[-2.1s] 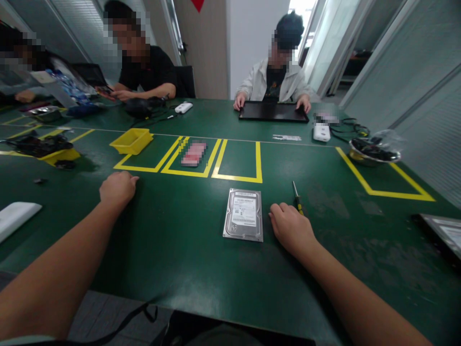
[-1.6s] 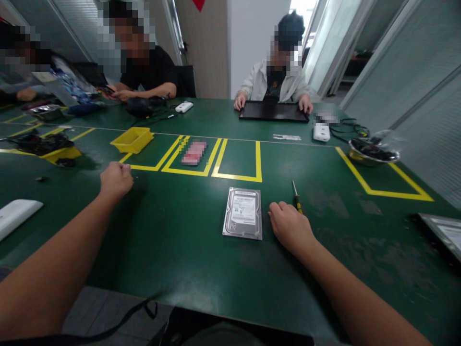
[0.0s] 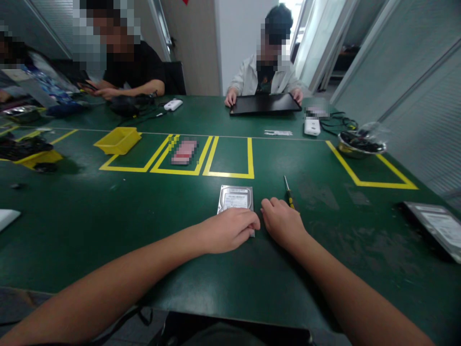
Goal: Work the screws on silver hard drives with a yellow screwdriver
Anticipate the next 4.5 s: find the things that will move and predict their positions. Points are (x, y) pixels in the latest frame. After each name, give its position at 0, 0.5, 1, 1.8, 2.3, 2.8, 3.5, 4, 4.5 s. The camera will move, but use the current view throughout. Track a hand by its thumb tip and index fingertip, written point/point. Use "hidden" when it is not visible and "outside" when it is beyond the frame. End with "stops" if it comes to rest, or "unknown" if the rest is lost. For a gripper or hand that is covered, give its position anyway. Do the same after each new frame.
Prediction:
right hand: (265, 209)/(266, 210) (265, 209)/(266, 210) (266, 210)/(266, 211) (265, 209)/(266, 211) (265, 209)/(266, 211) (265, 209)/(266, 211) (265, 208)/(266, 210) (264, 209)/(265, 210) (278, 201)/(283, 200)

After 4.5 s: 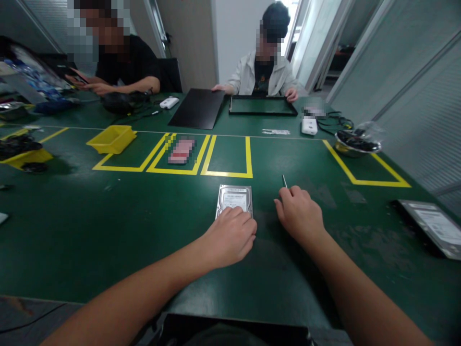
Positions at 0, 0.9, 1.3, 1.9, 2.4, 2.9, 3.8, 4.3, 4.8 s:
yellow and black screwdriver: (287, 191) (295, 190) (313, 195) (281, 214) (279, 215) (279, 214) (279, 214) (279, 215) (275, 220)
right hand: (278, 200)/(283, 200) (297, 191)/(300, 187) (332, 181)/(321, 180) (290, 207)/(283, 198) (286, 211)/(281, 201) (286, 208)/(282, 199) (287, 208)/(284, 200) (286, 210)/(283, 201) (276, 221)/(273, 208)

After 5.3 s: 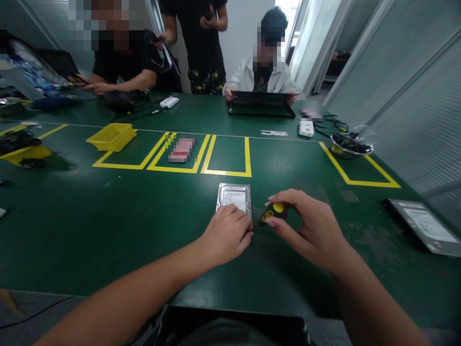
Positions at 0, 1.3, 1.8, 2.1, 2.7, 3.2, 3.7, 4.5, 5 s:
right hand: (271, 221)/(269, 204) (272, 213)/(270, 218) (274, 211)/(263, 219) (271, 210)/(266, 215) (281, 210)/(263, 219) (278, 213)/(265, 219) (276, 209)/(267, 212) (278, 211)/(264, 217) (279, 211)/(272, 211)

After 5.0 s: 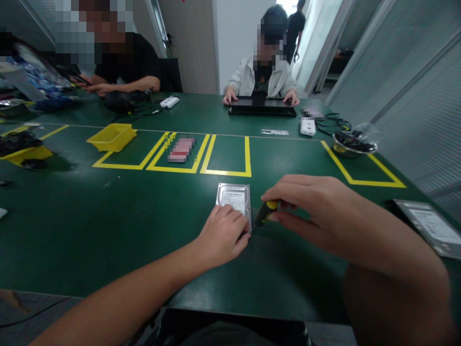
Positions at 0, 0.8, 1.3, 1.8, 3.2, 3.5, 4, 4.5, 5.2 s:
right hand: (276, 212)/(269, 213) (268, 213)/(274, 216) (252, 208)/(280, 217) (258, 214)/(270, 221) (272, 224)/(269, 237) (275, 220)/(261, 230) (277, 214)/(258, 226) (273, 212)/(274, 240) (272, 215)/(264, 215)

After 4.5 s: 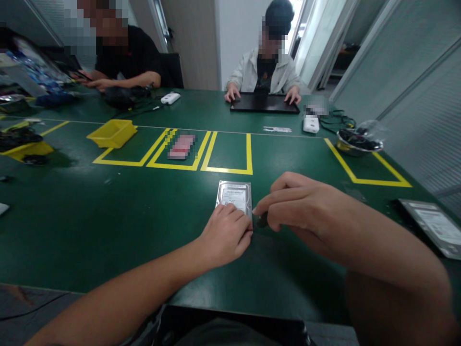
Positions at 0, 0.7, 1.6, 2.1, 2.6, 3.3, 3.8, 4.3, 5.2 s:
yellow and black screwdriver: (261, 220) (264, 214) (265, 215) (259, 219) (263, 215) (266, 210) (266, 210) (264, 218) (260, 214)
right hand: (277, 212)/(278, 241) (275, 215)/(267, 215) (260, 198)/(282, 208) (260, 208)/(267, 215) (266, 216)/(261, 220) (266, 211)/(278, 210) (272, 208)/(270, 208) (272, 221)/(263, 224) (280, 209)/(262, 220)

